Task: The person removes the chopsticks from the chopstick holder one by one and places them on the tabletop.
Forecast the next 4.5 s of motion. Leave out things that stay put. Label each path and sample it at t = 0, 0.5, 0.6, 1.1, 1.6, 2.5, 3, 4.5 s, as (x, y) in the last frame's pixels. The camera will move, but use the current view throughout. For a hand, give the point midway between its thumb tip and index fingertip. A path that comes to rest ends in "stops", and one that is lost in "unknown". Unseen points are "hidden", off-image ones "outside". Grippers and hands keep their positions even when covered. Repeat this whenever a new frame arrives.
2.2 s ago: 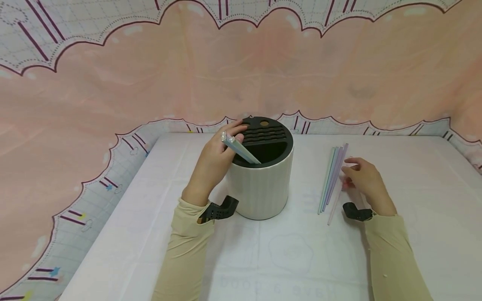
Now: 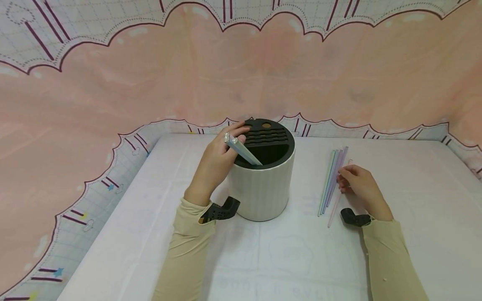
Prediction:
green chopstick: (246, 152) (246, 152) (246, 152) (246, 152) (246, 152) (246, 152) (261, 151) (350, 131)
right hand: (334, 170) (326, 172) (323, 173) (312, 151) (288, 149) (251, 166) (260, 164) (349, 127)

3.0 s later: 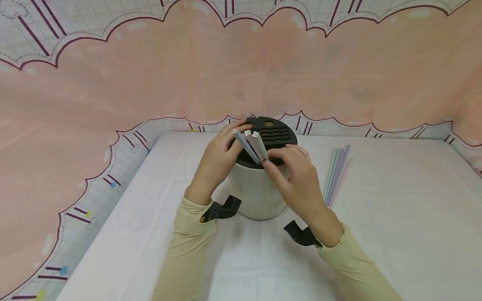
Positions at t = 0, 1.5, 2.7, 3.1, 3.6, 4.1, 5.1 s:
green chopstick: (261, 148) (354, 128) (338, 140) (331, 145) (315, 152) (313, 167) (319, 187)
right hand: (260, 161) (351, 124) (341, 124) (332, 129) (312, 135) (307, 147) (308, 178)

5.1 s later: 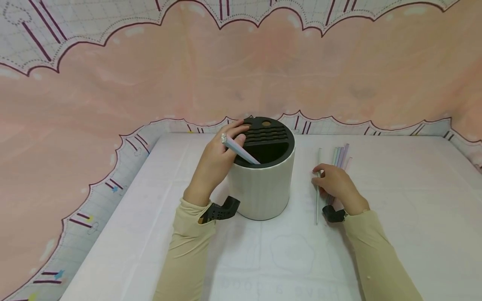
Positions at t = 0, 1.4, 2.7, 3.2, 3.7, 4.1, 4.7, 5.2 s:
green chopstick: (318, 186) (322, 173) stops
blue chopstick: (242, 151) (242, 151) (242, 151) (244, 151) (254, 151) (262, 149) (267, 148) (264, 151)
right hand: (307, 177) (291, 141) (254, 169) (251, 168) (255, 168) (259, 164) stops

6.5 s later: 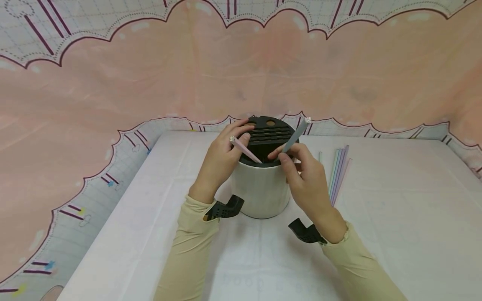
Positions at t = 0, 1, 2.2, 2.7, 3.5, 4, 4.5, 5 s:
blue chopstick: (294, 138) (390, 115) (337, 170) (331, 179) (342, 169) stops
pink chopstick: (247, 150) (247, 150) (247, 150) (247, 150) (247, 150) (247, 150) (249, 145) (295, 116)
right hand: (274, 154) (371, 117) (329, 159) (321, 171) (321, 145) (293, 143) (250, 160) (274, 142)

